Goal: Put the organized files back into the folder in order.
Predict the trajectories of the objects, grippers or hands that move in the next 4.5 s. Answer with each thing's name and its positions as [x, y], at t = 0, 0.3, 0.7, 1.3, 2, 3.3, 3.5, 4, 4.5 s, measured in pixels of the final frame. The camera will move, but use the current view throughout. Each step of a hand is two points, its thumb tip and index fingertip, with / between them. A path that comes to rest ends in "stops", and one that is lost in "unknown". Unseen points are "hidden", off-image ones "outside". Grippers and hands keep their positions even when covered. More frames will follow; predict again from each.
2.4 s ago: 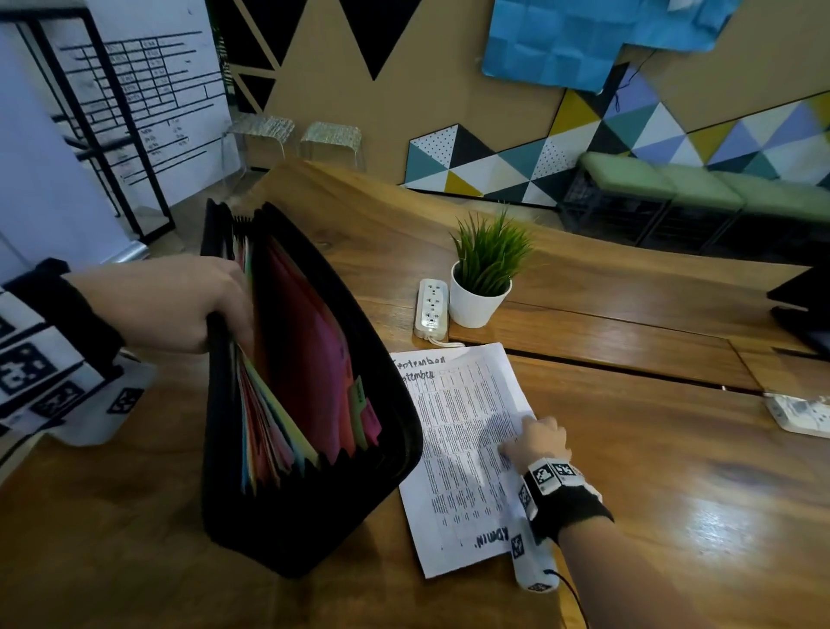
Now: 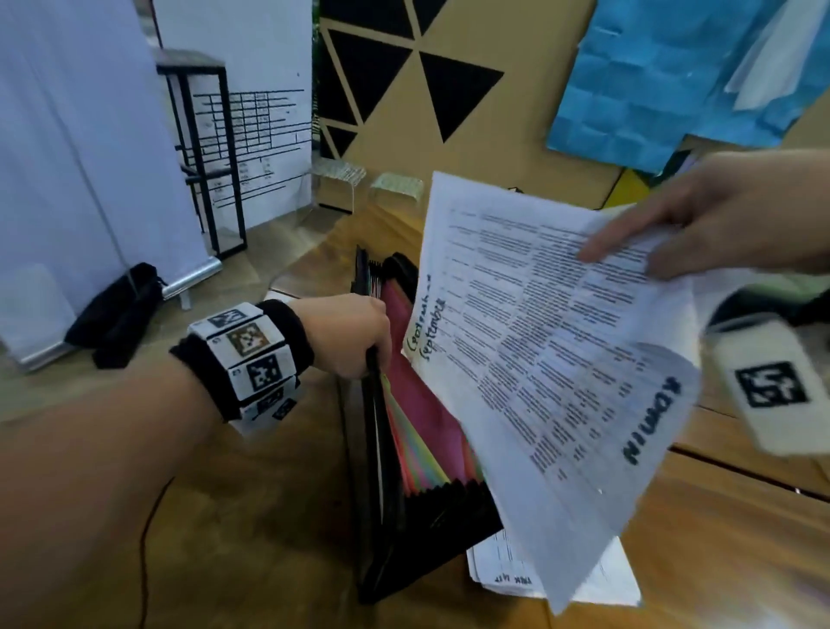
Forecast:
black zip accordion folder: hidden [428, 450] [424, 442] [427, 438] [427, 434] [412, 425] [419, 427] [419, 422] [410, 421]
printed sheet labeled September: hidden [446, 314] [437, 326] [431, 373] [424, 382] [399, 409] [399, 409] hidden hidden
printed sheet labeled October: [590, 577] [590, 577] [590, 577] [590, 577] [590, 577] [590, 577] [590, 577] [590, 577] [546, 501]

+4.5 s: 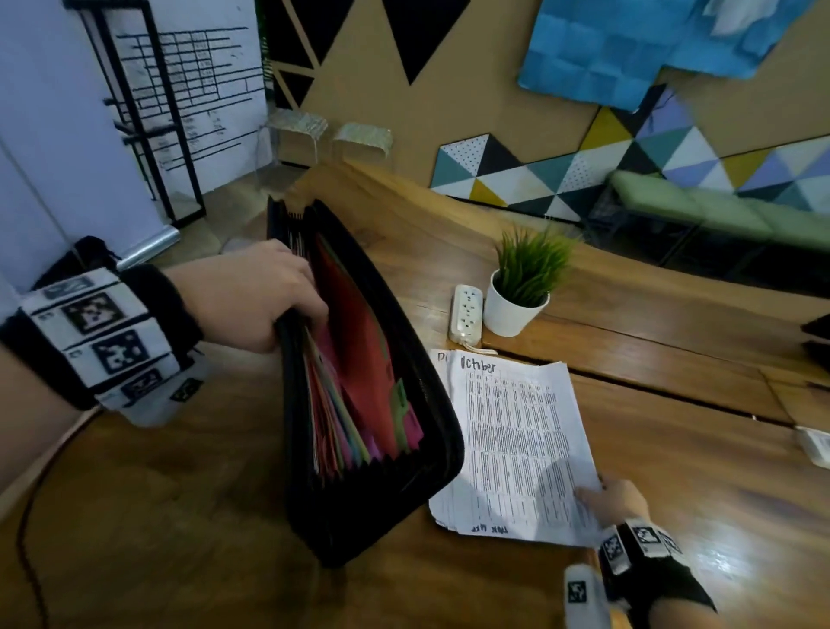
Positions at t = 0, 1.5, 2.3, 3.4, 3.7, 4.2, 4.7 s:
black zip accordion folder: [361, 383] [388, 385] hidden [372, 402] [369, 400] [369, 395] [370, 389]
printed sheet labeled October: [516, 447] [541, 443] hidden [346, 361] [347, 337] [366, 360] [353, 374]
left hand: [287, 339]/[319, 340] [309, 346]/[330, 354] unknown
right hand: [578, 494]/[584, 489] [604, 473]/[612, 475] unknown

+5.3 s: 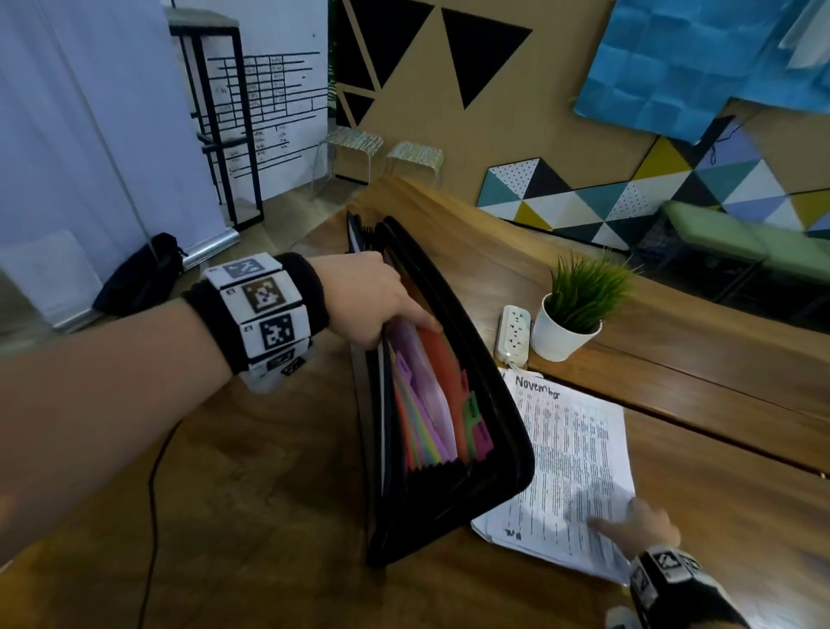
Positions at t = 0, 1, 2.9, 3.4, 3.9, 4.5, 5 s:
black zip accordion folder: [434, 393] [438, 394] hidden [429, 409] stops
printed sheet labeled November: [564, 467] [569, 473] hidden [531, 258] [499, 221] [477, 274] [465, 342]
left hand: [387, 330]/[451, 318] [387, 341]/[408, 349] unknown
right hand: [577, 522]/[626, 514] [621, 530]/[629, 533] unknown

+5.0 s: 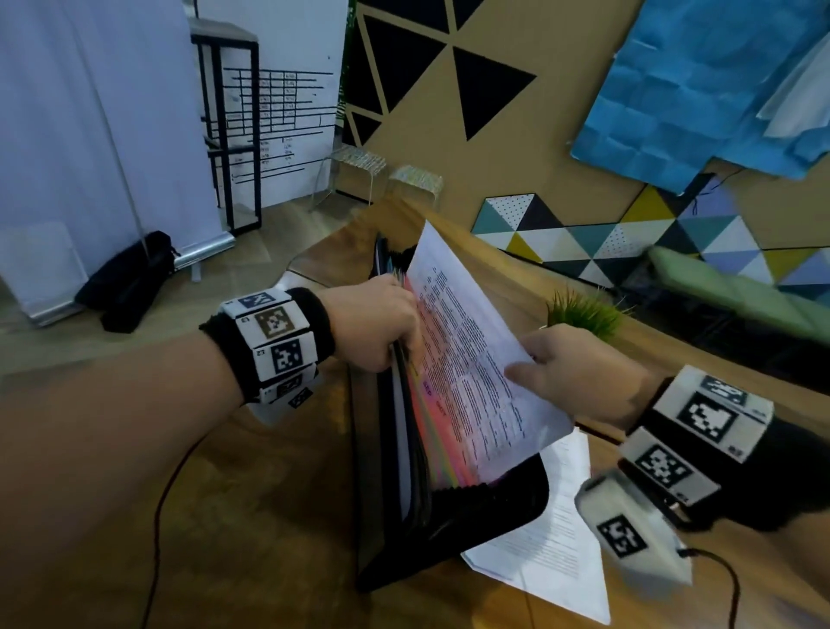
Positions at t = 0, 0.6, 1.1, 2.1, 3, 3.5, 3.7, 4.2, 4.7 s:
printed sheet labeled November: [473, 370] [449, 415] [438, 406] [438, 406] [438, 406] [438, 406] [438, 406] hidden hidden
printed sheet labeled December: [551, 534] [551, 534] [551, 534] [551, 534] [551, 534] [551, 534] [551, 534] [582, 500] [649, 503]
left hand: [387, 356]/[419, 369] [397, 356]/[431, 370] [377, 352]/[447, 340] [392, 360]/[431, 374] [400, 364]/[462, 367] [401, 365]/[477, 356] [404, 369]/[462, 373] [402, 378]/[430, 387] [391, 377]/[410, 386]
right hand: [507, 366]/[517, 380] [445, 413]/[448, 414] [561, 408]/[561, 416] [554, 562]/[598, 540] [554, 563]/[597, 535] [553, 563]/[598, 532] [554, 563]/[600, 534] [536, 546]/[577, 532] [599, 516]/[595, 505]

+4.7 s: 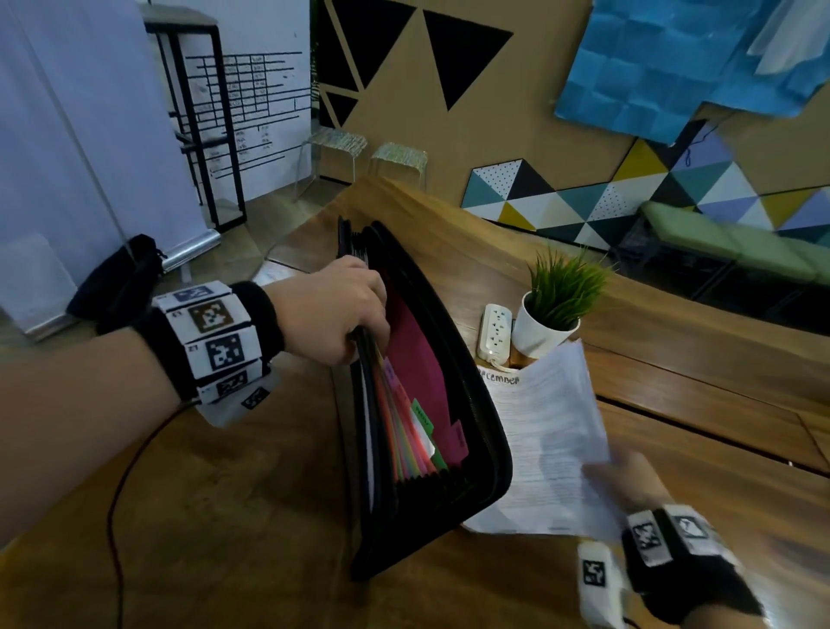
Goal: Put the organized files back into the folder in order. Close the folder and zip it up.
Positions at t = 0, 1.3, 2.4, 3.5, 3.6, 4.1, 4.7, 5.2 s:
black zip accordion folder: [415, 399] [405, 423] [408, 413] [398, 454] [396, 452] [399, 468] [390, 443] [361, 462]
printed sheet labeled December: [545, 447] [442, 286] [405, 375] hidden hidden hidden hidden hidden
left hand: [358, 354]/[381, 362] [370, 343]/[386, 356] [386, 357]/[399, 363] [378, 382]/[348, 333] [360, 410]/[319, 373] [359, 437]/[353, 387] [373, 395]/[369, 363] [376, 436]/[365, 372]
right hand: [589, 474]/[585, 464] [511, 218]/[504, 231] [443, 416]/[433, 427] [443, 552]/[444, 530] [458, 565]/[453, 559] [446, 357]/[439, 348] [449, 348]/[430, 354] [446, 379]/[446, 386]

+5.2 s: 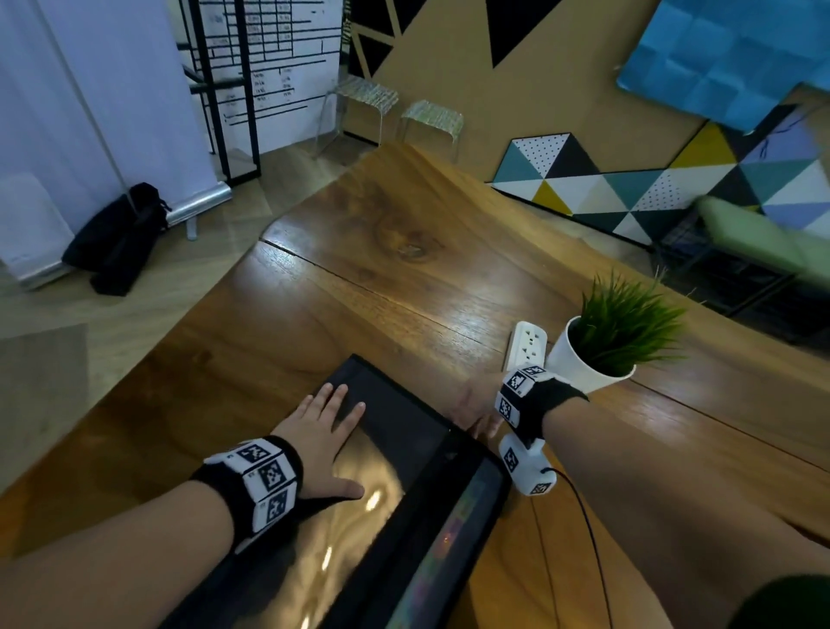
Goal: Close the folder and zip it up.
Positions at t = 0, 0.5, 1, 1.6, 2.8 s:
black zip accordion folder: [344, 519] [315, 536] [313, 552] [332, 524] [379, 476]
left hand: [365, 491]/[361, 401] [349, 480]/[339, 395] [358, 482]/[353, 397] [378, 519]/[384, 447] [329, 537]/[347, 427]
right hand: [460, 421]/[458, 425] [512, 506]/[496, 500] [473, 566]/[466, 560] outside [203, 596]/[211, 575]

